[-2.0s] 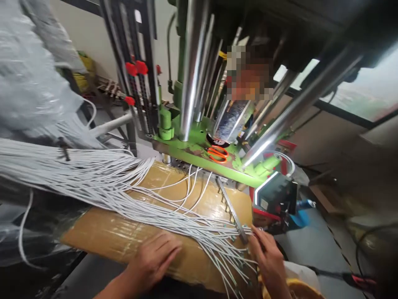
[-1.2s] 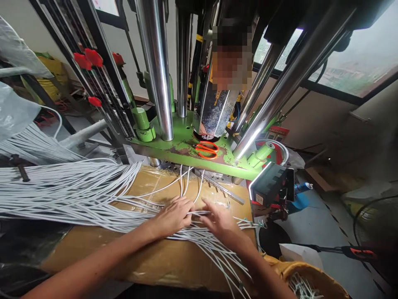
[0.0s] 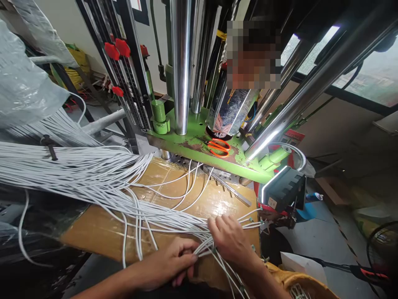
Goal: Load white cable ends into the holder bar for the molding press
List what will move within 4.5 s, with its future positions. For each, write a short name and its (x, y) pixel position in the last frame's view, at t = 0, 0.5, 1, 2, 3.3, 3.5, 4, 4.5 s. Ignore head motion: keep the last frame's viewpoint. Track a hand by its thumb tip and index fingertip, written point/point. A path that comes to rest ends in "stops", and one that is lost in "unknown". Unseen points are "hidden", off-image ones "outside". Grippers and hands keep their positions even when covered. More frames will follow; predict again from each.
metal holder bar with pegs: (231, 190) (231, 190) (226, 190) (213, 210) (214, 207) (214, 208) (215, 209) (222, 210)
bunch of white cables: (200, 248) (184, 228) (180, 226) (193, 228) (185, 213) (190, 215) (192, 217) (198, 209)
left hand: (198, 253)/(194, 267) (197, 229)/(195, 238) (197, 226)/(198, 227) (204, 223)/(204, 231) (200, 202)/(197, 203) (203, 206)/(205, 207) (201, 207)/(209, 209) (205, 194)/(208, 196)
right hand: (217, 227)/(214, 225) (214, 215)/(209, 200) (239, 207)/(233, 205) (208, 232)/(217, 213) (210, 227)/(216, 211) (210, 226)/(216, 211) (210, 227)/(216, 212) (219, 233)/(223, 216)

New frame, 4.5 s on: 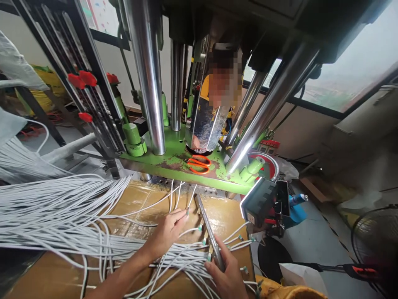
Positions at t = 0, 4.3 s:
metal holder bar with pegs: (209, 230) (191, 218)
bunch of white cables: (176, 198) (168, 181)
left hand: (189, 215)/(193, 216) (171, 174)/(175, 178)
right hand: (206, 259)/(211, 236) (206, 178)/(208, 182)

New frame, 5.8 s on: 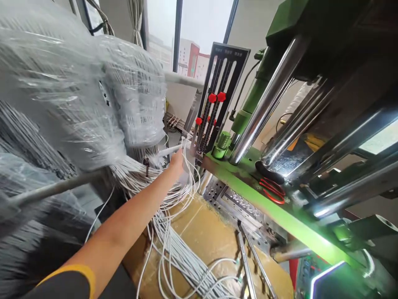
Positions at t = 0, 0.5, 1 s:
metal holder bar with pegs: (246, 266) (246, 266) (267, 285)
bunch of white cables: (188, 166) (180, 185) hidden
left hand: (188, 150)/(190, 154) (192, 166)/(191, 161) (216, 242)/(220, 234)

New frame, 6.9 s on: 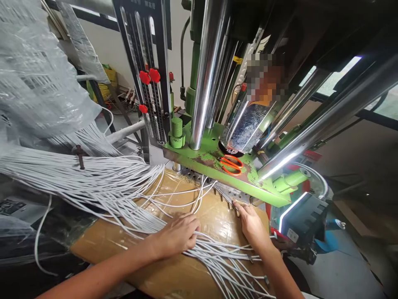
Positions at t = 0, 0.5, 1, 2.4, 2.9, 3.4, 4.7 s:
metal holder bar with pegs: (229, 199) (237, 207) (237, 207) (237, 207) (231, 201) (218, 219) (220, 223)
bunch of white cables: hidden (202, 238) (205, 235) (204, 258) (191, 239) (199, 258) (192, 230)
left hand: (192, 232)/(196, 233) (192, 235)/(194, 238) (193, 240)/(199, 239) (210, 265)/(208, 275) (204, 240)/(207, 240) (198, 258)/(219, 256) (207, 225)/(205, 221)
right hand: (245, 214)/(235, 203) (217, 250)/(210, 248) (212, 241)/(214, 248) (224, 239)/(220, 219) (248, 220)/(243, 215) (219, 245)/(218, 230) (213, 248)/(217, 228)

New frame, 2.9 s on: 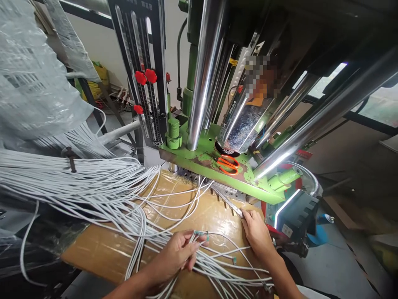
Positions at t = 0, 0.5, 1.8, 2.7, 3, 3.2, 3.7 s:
metal holder bar with pegs: (228, 201) (215, 220) (217, 224) stops
bunch of white cables: (190, 241) (197, 260) (191, 232) (195, 241) (198, 238) (195, 227) (195, 228)
left hand: (203, 241)/(206, 242) (196, 260)/(217, 257) (205, 227)/(203, 223) (197, 237)/(213, 234) (201, 232)/(214, 232) (206, 224)/(206, 218) (199, 219)/(211, 219)
right hand: (245, 219)/(240, 215) (217, 245)/(216, 231) (211, 249)/(215, 229) (211, 249)/(214, 228) (212, 247)/(214, 228) stops

